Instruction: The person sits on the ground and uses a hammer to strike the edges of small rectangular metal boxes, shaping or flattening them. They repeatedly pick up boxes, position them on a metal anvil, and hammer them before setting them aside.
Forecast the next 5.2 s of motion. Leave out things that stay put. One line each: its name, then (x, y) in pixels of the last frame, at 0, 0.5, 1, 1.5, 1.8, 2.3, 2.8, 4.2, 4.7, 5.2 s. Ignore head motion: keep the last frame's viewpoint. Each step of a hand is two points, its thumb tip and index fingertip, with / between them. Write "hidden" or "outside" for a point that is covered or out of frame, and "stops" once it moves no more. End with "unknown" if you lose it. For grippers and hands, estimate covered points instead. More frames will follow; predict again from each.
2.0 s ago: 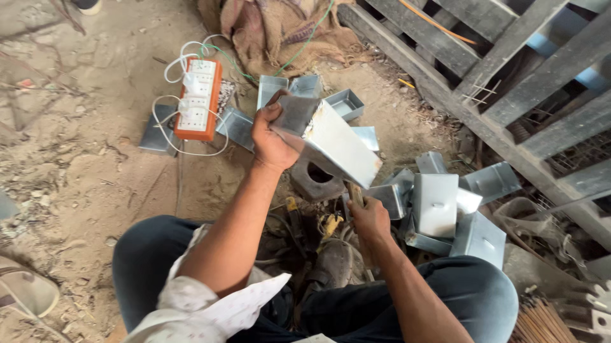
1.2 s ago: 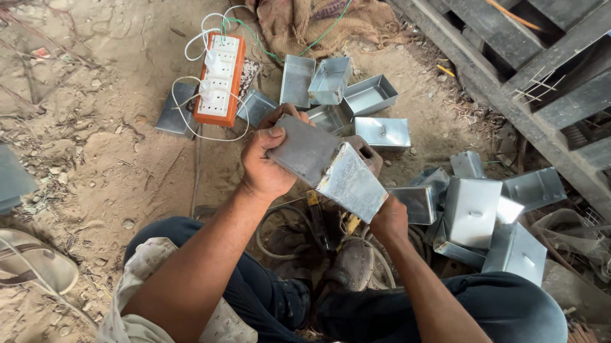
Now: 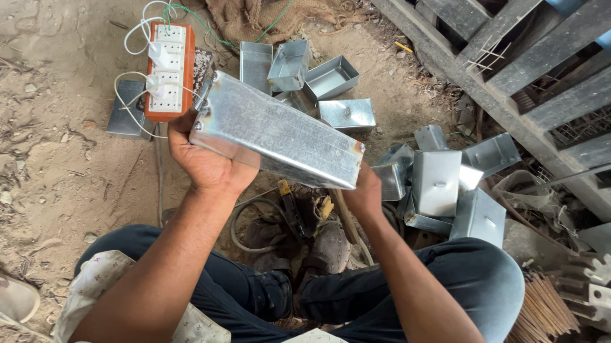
open rectangular metal box: (277, 131) (294, 157) (310, 158) (311, 163) (314, 165) (308, 151) (318, 142) (314, 151) (307, 157) (323, 155)
left hand: (186, 113)/(221, 89) (196, 119)/(247, 104) (240, 153)/(280, 128) (255, 140)/(286, 134) (261, 141)/(293, 135) (271, 145)/(310, 144) (280, 150)/(325, 153) (295, 155)/(300, 142) (297, 162)/(303, 152) (298, 174)/(294, 130)
right hand: (336, 174)/(345, 169) (363, 186)/(350, 144) (374, 181)/(381, 147) (355, 198)/(379, 145) (348, 199)/(382, 142) (344, 207)/(369, 158) (355, 217)/(380, 172) (339, 215)/(365, 162) (333, 226)/(359, 170) (352, 190)/(362, 154)

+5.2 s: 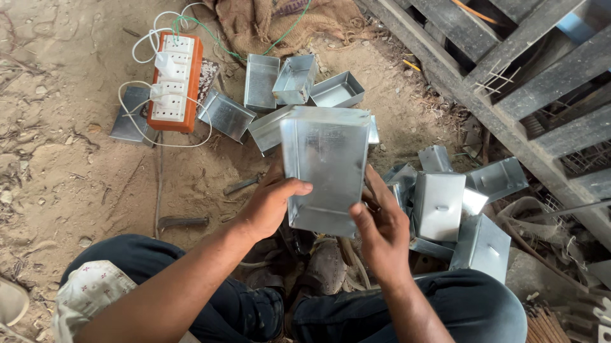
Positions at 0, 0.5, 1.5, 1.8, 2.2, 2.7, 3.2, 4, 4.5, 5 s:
open rectangular metal box: (327, 171) (339, 169) (267, 149) (265, 148) (256, 148) (265, 139) (307, 154) (319, 159) (319, 153) (319, 164)
wooden-handled hammer: hidden hidden (333, 188) (362, 190) (320, 244) (313, 234) (346, 222) (348, 223) (341, 223) (349, 223)
left hand: (300, 189)/(298, 143) (305, 179)/(306, 126) (253, 140)/(245, 125) (251, 141)/(244, 132) (244, 140)/(234, 122) (253, 140)/(248, 126) (288, 150)/(289, 141) (296, 154)/(280, 131) (297, 154)/(293, 132) (288, 140)/(281, 132)
right hand: (354, 210)/(366, 172) (367, 190)/(361, 169) (334, 206)/(338, 204) (352, 198)/(344, 212) (320, 241)/(309, 260) (310, 234)/(305, 252) (337, 212)/(336, 228) (331, 219)/(332, 231) (329, 220)/(330, 229) (337, 217)/(336, 223)

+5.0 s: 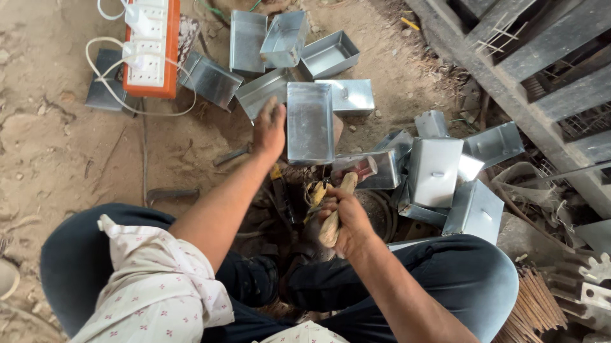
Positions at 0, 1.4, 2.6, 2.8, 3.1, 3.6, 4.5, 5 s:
wooden-handled hammer: (344, 192) (383, 187) (366, 179) (370, 181) (377, 179) (380, 173) (403, 161) (534, 220)
steel chisel: (173, 193) (162, 203) (178, 114) (260, 92) (299, 115) (309, 111) (312, 115) (310, 118)
left hand: (280, 108)/(273, 101) (192, 195)/(192, 195) (181, 107)/(170, 102) (237, 77)/(239, 73) (296, 95)/(294, 88) (317, 110)/(317, 98) (324, 117)/(317, 107) (326, 122)/(320, 111)
right hand: (331, 187)/(330, 193) (381, 161)/(386, 170) (364, 158)/(371, 169) (367, 159)/(375, 172) (373, 160)/(379, 170) (374, 162)/(382, 174) (388, 161)/(392, 173) (545, 229)/(517, 220)

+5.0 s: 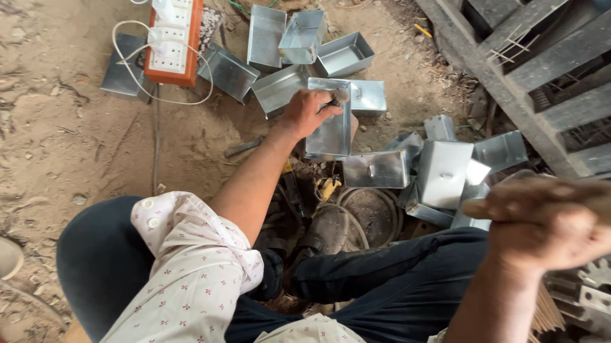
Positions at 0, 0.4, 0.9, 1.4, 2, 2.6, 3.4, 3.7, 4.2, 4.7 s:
open rectangular metal box: (328, 119) (328, 119) (328, 119) (330, 111) (334, 70) (325, 79) (323, 116) stops
wooden-handled hammer: (549, 198) (495, 159) (443, 121) (472, 133) (478, 133) (471, 132) (459, 129) (465, 129) stops
steel chisel: (337, 100) (342, 103) (342, 82) (298, 95) hidden hidden (299, 119) (299, 120) (310, 133) (275, 105)
left hand: (341, 112)/(335, 102) (345, 114)/(331, 108) (348, 92)/(345, 91) (320, 113)/(295, 103) (315, 77)/(330, 84) (322, 84)/(332, 95) (309, 119)/(299, 125) (310, 117)/(302, 127) (319, 138)/(309, 129) (290, 108)/(279, 108)
right hand: (561, 204)/(532, 200) (455, 159)/(455, 169) (397, 157)/(401, 168) (432, 154)/(431, 159) (432, 151)/(431, 158) (429, 150)/(428, 156) (417, 146)/(419, 153) (421, 147)/(423, 152) stops

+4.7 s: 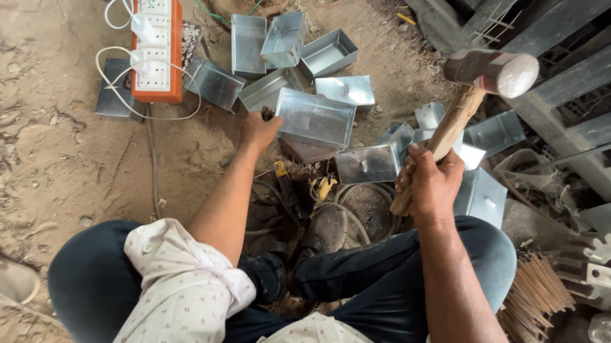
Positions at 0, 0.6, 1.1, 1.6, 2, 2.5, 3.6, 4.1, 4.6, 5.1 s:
open rectangular metal box: (315, 118) (328, 75) (356, 85) (364, 102) (377, 114) (377, 110) (305, 148) (300, 126) (304, 135) (312, 118)
wooden-handled hammer: (453, 124) (455, 125) (450, 119) (449, 124) (445, 121) (449, 118) (489, 140) (484, 134) (483, 132) (472, 122)
steel chisel: (266, 114) (257, 74) (261, 71) (273, 81) (293, 85) (283, 114) hidden hidden (266, 99) (281, 83)
left hand: (282, 115)/(271, 116) (274, 78)/(270, 79) (286, 75)/(281, 82) (297, 86)/(291, 95) (323, 93)/(315, 95) (316, 84)/(307, 92) (317, 112)/(314, 97) (303, 94)/(296, 89) (274, 108)/(267, 112) (287, 92)/(278, 92)
right hand: (416, 145)/(418, 153) (415, 143)/(419, 149) (423, 137)/(417, 138) (445, 142)/(418, 135) (415, 142)/(405, 139) (440, 136)/(411, 133) (430, 193)/(444, 142) (437, 171)/(451, 141) (424, 157)/(447, 139) (419, 155)/(440, 135)

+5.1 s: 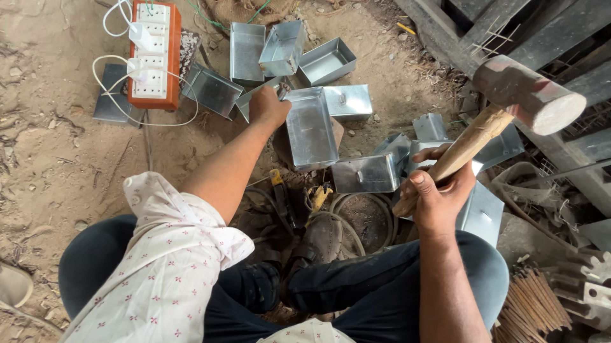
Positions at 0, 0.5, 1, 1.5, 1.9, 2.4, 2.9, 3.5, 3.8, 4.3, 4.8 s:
wooden-handled hammer: (471, 141) (479, 142) (486, 149) (484, 149) (485, 147) (483, 147) stops
steel chisel: (281, 93) (279, 90) (312, 103) (310, 108) (311, 105) (309, 100) (310, 102) (312, 104) stops
left hand: (287, 102)/(277, 103) (292, 75)/(291, 75) (318, 116)/(310, 105) (318, 119)/(312, 108) (319, 118)/(311, 106) (319, 115)/(309, 105) (319, 116)/(310, 106) (320, 119)/(310, 107) stops
right hand: (417, 174)/(439, 152) (422, 173)/(440, 154) (431, 173)/(444, 159) (440, 172)/(446, 160) (444, 174)/(446, 160) (445, 174)/(448, 160) (446, 174)/(449, 160) (440, 171)/(445, 160) (439, 170)/(441, 162) (437, 169)/(438, 162) (441, 167)/(443, 161)

